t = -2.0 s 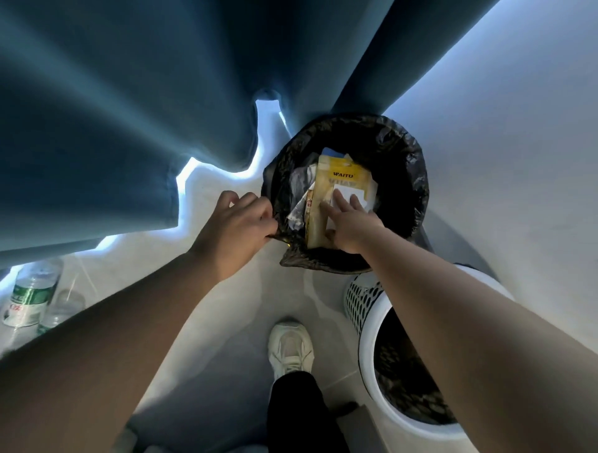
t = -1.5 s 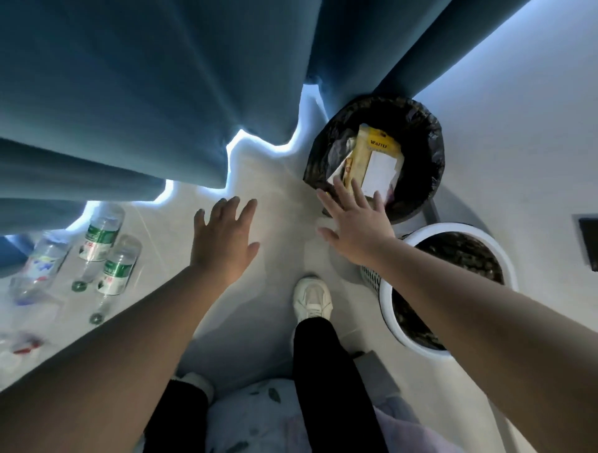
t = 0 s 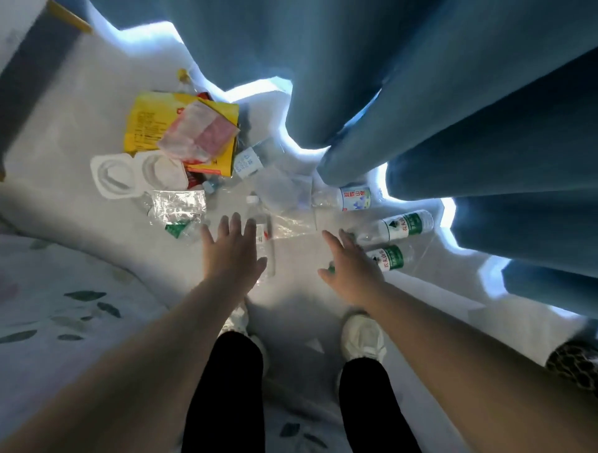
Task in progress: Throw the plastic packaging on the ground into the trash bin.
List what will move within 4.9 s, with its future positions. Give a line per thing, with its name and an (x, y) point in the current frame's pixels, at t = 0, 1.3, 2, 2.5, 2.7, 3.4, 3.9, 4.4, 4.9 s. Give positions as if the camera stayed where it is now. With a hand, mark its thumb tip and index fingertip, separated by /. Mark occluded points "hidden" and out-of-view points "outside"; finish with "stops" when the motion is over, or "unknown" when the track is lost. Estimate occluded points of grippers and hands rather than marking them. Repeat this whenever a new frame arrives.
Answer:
translucent plastic wrapper: (278, 189) (254, 189) (408, 332) outside outside outside outside outside outside
translucent white plastic sheet: (292, 219) (299, 221) (551, 443) outside outside outside outside outside outside
left hand: (266, 254)/(250, 215) (220, 180)/(225, 192) (372, 363)/(367, 351) outside outside outside outside outside outside
right hand: (321, 268)/(326, 230) (332, 218)/(331, 220) outside outside outside outside outside outside outside

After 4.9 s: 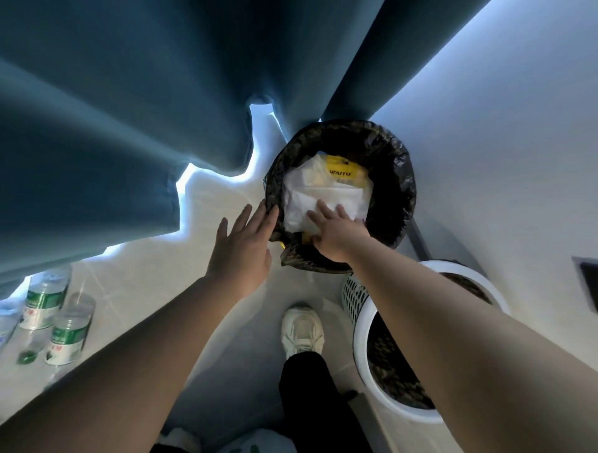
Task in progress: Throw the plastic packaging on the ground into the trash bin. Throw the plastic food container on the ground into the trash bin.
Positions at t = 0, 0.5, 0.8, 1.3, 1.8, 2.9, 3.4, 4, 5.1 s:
left hand: (265, 245)/(272, 201) (201, 307)/(179, 248) (46, 426)/outside outside outside outside outside outside outside
right hand: (313, 236)/(309, 208) (262, 286)/(265, 234) (116, 374)/(113, 309) outside outside outside outside outside outside

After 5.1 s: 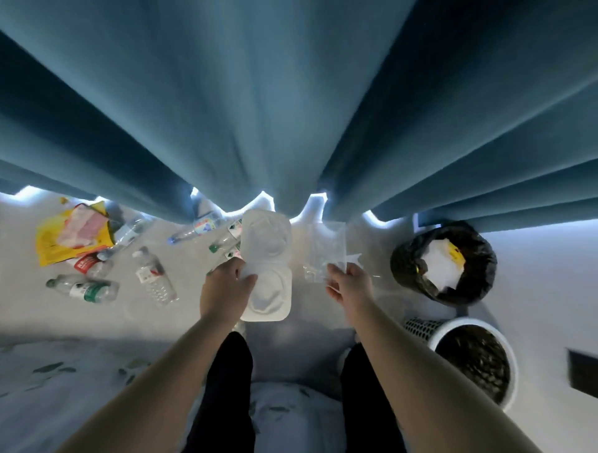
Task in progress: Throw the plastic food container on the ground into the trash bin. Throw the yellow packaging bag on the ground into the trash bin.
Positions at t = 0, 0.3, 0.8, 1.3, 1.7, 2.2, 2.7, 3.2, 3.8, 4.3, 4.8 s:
white plastic clamshell food container: (265, 265) (388, 283) (449, 271) (443, 260) stops
clear shiny plastic bag: (325, 250) (450, 275) (487, 289) (466, 271) (456, 266) stops
left hand: (252, 273)/(245, 272) (390, 286)/(382, 284) (459, 272)/(447, 265) (430, 270)/(432, 256) (405, 273)/(423, 253) (399, 275)/(409, 249) (300, 284)/(294, 254) (141, 297)/(123, 266) (54, 299)/(29, 285) (59, 264)/(40, 261) (57, 252)/(57, 255)
right hand: (329, 267)/(332, 269) (459, 292)/(464, 298) (501, 300)/(499, 303) (478, 279)/(481, 277) (430, 276)/(436, 259) (433, 271)/(441, 254) (330, 276)/(334, 250) (198, 274)/(196, 242) (100, 267)/(83, 237) (84, 249)/(83, 224) (97, 227)/(101, 214)

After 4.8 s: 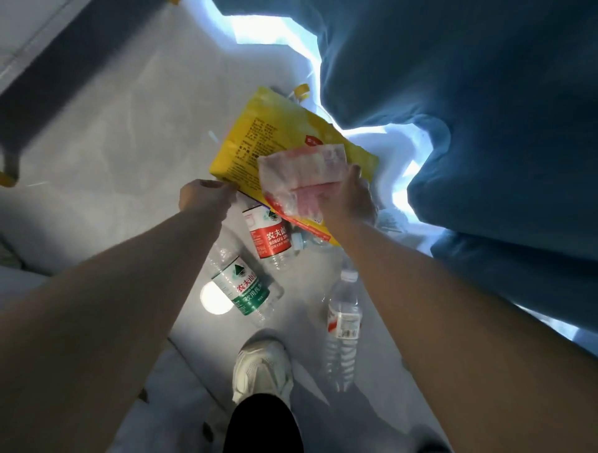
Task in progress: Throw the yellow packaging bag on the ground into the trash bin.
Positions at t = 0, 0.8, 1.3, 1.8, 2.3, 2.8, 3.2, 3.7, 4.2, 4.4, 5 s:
large yellow packaging bag: (288, 163) (252, 191) outside hidden hidden outside outside outside outside outside outside
pink and white plastic wrapper: (303, 180) (385, 214) outside outside outside outside outside outside outside outside outside
left hand: (234, 186)/(225, 188) (191, 172)/(174, 171) outside unknown
right hand: (331, 191)/(349, 172) (419, 242)/(414, 244) outside unknown

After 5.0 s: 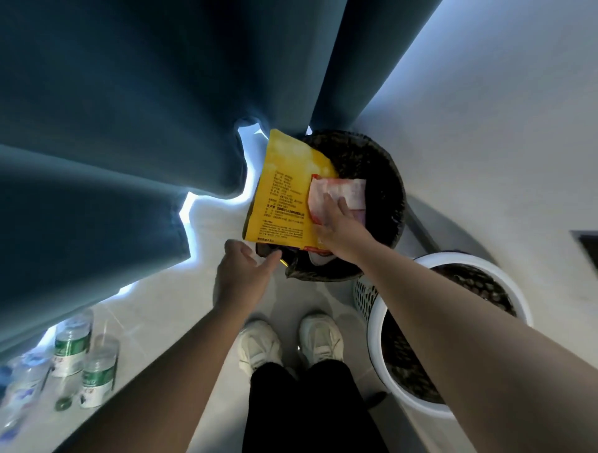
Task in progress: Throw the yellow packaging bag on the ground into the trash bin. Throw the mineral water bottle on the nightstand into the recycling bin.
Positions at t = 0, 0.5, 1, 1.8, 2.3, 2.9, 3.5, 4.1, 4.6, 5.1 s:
large yellow packaging bag: (294, 194) (292, 193) (289, 195) (256, 230) stops
pink and white plastic wrapper: (337, 202) (334, 211) (328, 214) hidden hidden hidden hidden hidden hidden hidden
left hand: (279, 248)/(250, 251) (281, 268)/(292, 281) (283, 269)/(278, 279) unknown

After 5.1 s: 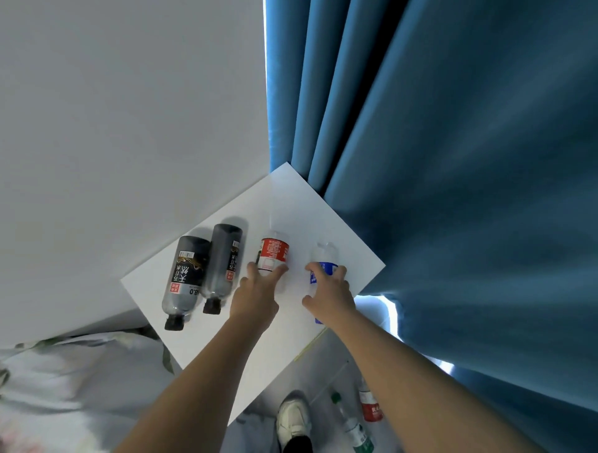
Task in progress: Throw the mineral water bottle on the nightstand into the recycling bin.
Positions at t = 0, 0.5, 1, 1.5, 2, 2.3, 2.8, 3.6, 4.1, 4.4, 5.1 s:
clear water bottle with red label: (271, 259) (355, 298) hidden hidden hidden hidden hidden hidden hidden hidden outside
clear water bottle with blue label: (323, 276) (524, 325) hidden hidden hidden hidden hidden hidden hidden hidden outside
left hand: (270, 299)/(283, 263) (388, 382)/(383, 311) unknown
right hand: (306, 296)/(308, 265) (488, 372)/(495, 294) unknown

